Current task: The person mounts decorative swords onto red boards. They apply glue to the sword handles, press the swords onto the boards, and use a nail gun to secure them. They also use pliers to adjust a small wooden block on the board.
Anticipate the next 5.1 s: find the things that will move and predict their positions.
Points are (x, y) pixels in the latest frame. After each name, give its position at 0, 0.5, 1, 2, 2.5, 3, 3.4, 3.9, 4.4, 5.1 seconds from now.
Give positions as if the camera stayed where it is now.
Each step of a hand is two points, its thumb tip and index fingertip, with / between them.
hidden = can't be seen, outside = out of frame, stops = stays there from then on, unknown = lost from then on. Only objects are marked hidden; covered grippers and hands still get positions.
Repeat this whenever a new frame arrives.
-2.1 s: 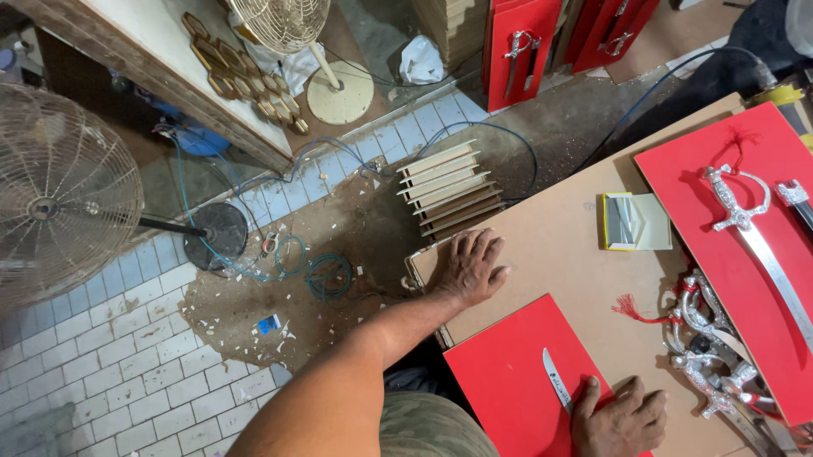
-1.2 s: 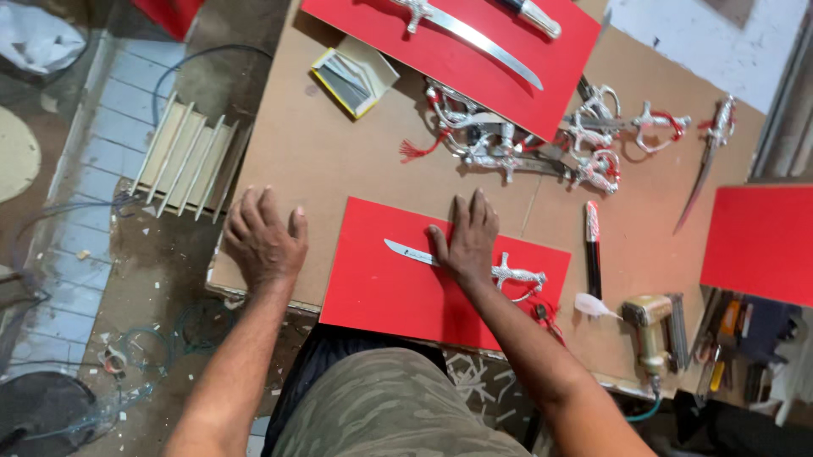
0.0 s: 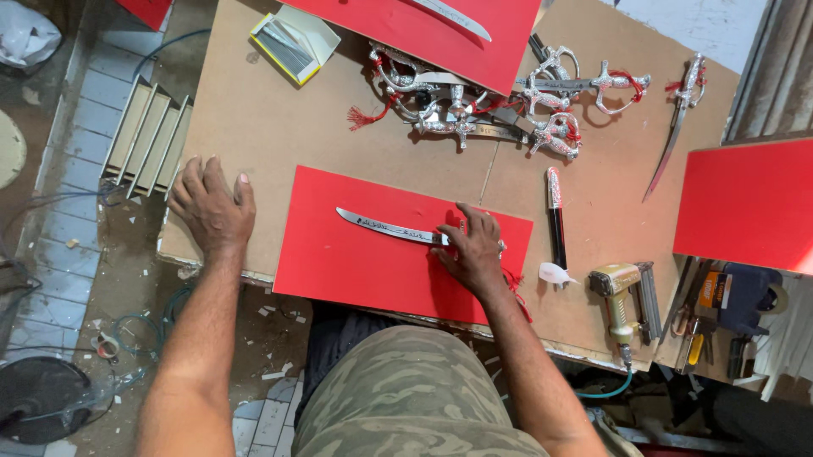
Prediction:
curved silver sword with red tassel: (422, 236) (423, 237) (421, 236) (557, 273) (566, 286) (569, 288) (568, 289) (569, 284) (556, 275) (521, 302)
left hand: (246, 169)/(213, 149) (250, 168)/(220, 148) (251, 169)/(221, 144) (251, 180)/(233, 161) (253, 180)/(235, 159) (257, 181)/(238, 159) (258, 178)/(237, 160) (259, 176)/(233, 154) (256, 176)/(227, 154) (196, 167)/(154, 158)
right hand: (435, 251)/(441, 226) (439, 239)/(442, 229) (438, 240)/(442, 230) (565, 290)/(551, 267) (576, 307)/(555, 281) (556, 304)/(557, 283) (576, 313)/(557, 285) (584, 302)/(569, 275) (549, 301)/(552, 287) (520, 338)/(531, 327)

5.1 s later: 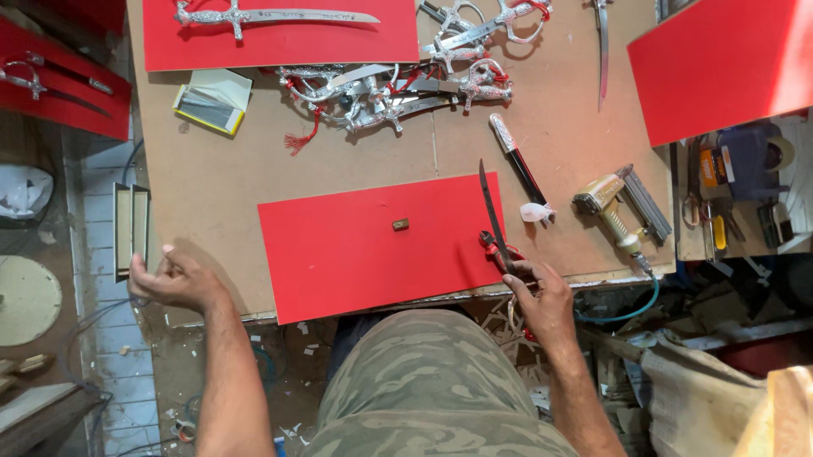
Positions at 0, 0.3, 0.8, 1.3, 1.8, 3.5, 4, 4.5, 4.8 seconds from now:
curved silver sword with red tassel: (500, 245) (514, 252) (500, 306) (318, 232) (249, 238) hidden (321, 451) outside outside
left hand: (152, 234)/(113, 240) (342, 240)/(341, 229) (427, 369)/(438, 378) (298, 299)/(318, 321) (246, 309)/(290, 315) (348, 399)/(366, 408) outside outside outside
right hand: (505, 277)/(513, 263) (508, 270)/(503, 255) (479, 354)/(463, 318) (415, 319)/(422, 292) (483, 305)/(501, 284) (719, 228)/(736, 220) (718, 211)/(726, 200) (532, 271)/(530, 265) (449, 311)/(447, 308)

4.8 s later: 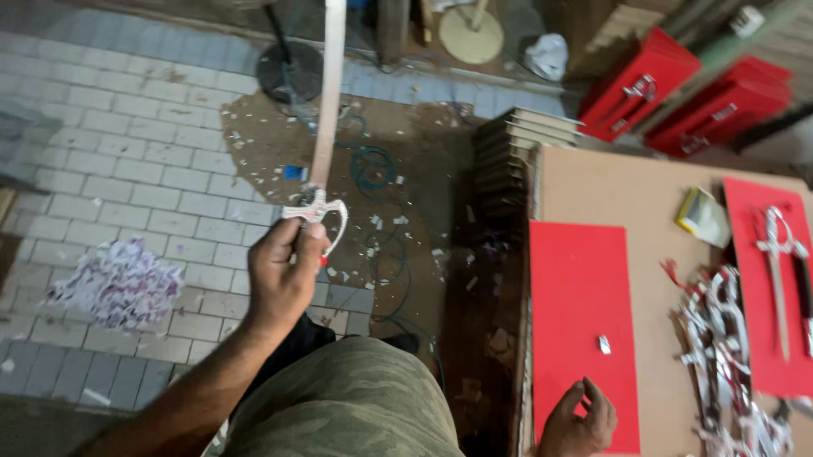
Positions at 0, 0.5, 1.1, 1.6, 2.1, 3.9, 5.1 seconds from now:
curved silver sword with red tassel: (323, 155) outside outside outside outside outside outside
left hand: (315, 228)/(322, 235) outside outside outside outside outside outside
right hand: (581, 384)/(585, 382) (349, 247)/(355, 243) (141, 125)/(144, 122) outside outside outside outside

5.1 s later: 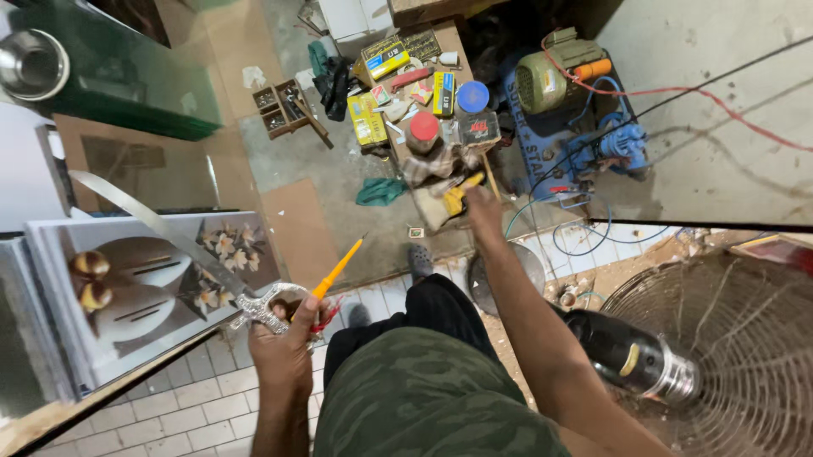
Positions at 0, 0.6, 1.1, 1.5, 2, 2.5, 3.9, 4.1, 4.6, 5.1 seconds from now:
curved silver sword with red tassel: (203, 258) (348, 412) outside outside outside outside outside outside outside outside
yellow screwdriver: (334, 273) outside outside outside outside outside outside outside outside outside
left hand: (311, 299)/(290, 310) outside outside outside outside outside outside outside outside outside
right hand: (453, 175)/(451, 184) outside outside outside outside outside outside outside outside outside

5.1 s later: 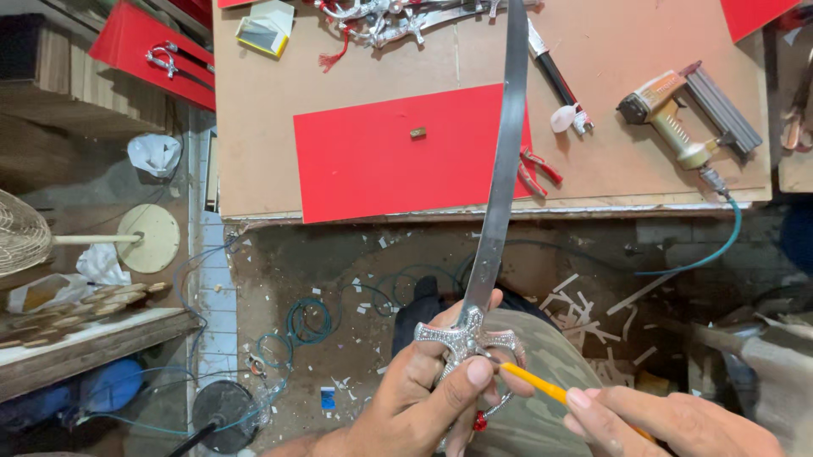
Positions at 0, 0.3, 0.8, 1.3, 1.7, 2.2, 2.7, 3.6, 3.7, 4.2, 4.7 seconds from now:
curved silver sword with red tassel: (490, 241) (522, 199) (495, 147) (427, 139) (398, 131) (400, 134) (405, 133) (405, 132) (404, 130) (418, 144) (428, 151)
yellow screwdriver: (559, 395) (584, 365) (525, 318) (472, 300) (434, 258) (428, 260) (433, 268) (433, 259) (431, 257) (441, 276) (449, 272)
left hand: (478, 363)/(491, 299) (514, 317)/(511, 257) (467, 261)/(458, 185) (399, 235)/(395, 168) (372, 215)/(377, 166) (372, 220)/(375, 169) (376, 217)/(380, 167) (379, 218)/(385, 168) (379, 215)/(384, 165) (391, 233)/(389, 176) (398, 231)/(397, 185)
right hand: (599, 446)/(567, 398) (631, 407)/(597, 360) (551, 345)/(532, 298) (486, 294)/(471, 285) (451, 263)/(417, 220) (434, 276)/(410, 220) (429, 273)/(418, 237) (446, 274)/(423, 227) (451, 275)/(420, 219) (440, 280)/(425, 246) (446, 266)/(431, 246)

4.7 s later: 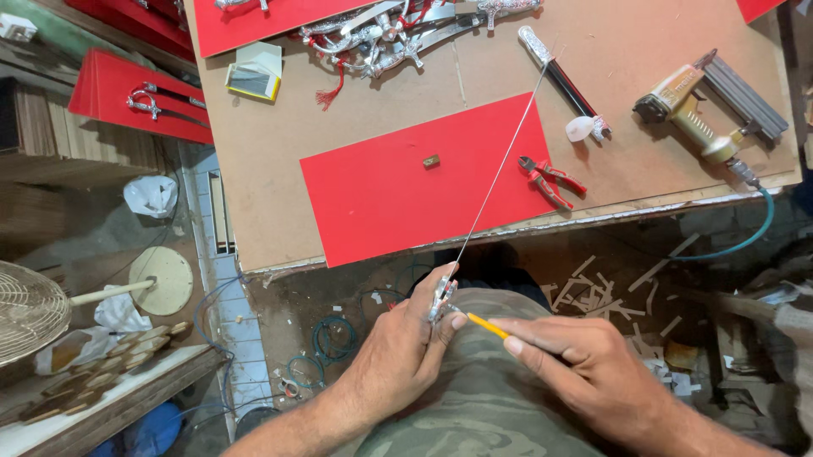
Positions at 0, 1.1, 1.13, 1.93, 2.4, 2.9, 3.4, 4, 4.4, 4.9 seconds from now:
curved silver sword with red tassel: (475, 225) (404, 214) (403, 213) (418, 180) (427, 155) (419, 153) stops
yellow screwdriver: (508, 336) (614, 172) stops
left hand: (458, 316)/(447, 262) (473, 242)/(446, 211) (474, 241)/(448, 210) (394, 190)/(389, 175) (407, 168)/(400, 153) (409, 169)/(402, 155) (408, 168)/(401, 153) stops
right hand: (517, 350)/(492, 323) (503, 284)/(487, 241) (498, 279)/(481, 239) (491, 175)/(475, 157) (490, 145)/(474, 129) (453, 150)/(442, 128) (435, 158)/(427, 152) (431, 154)/(427, 153) (431, 158)/(424, 152) (440, 144)/(440, 124)

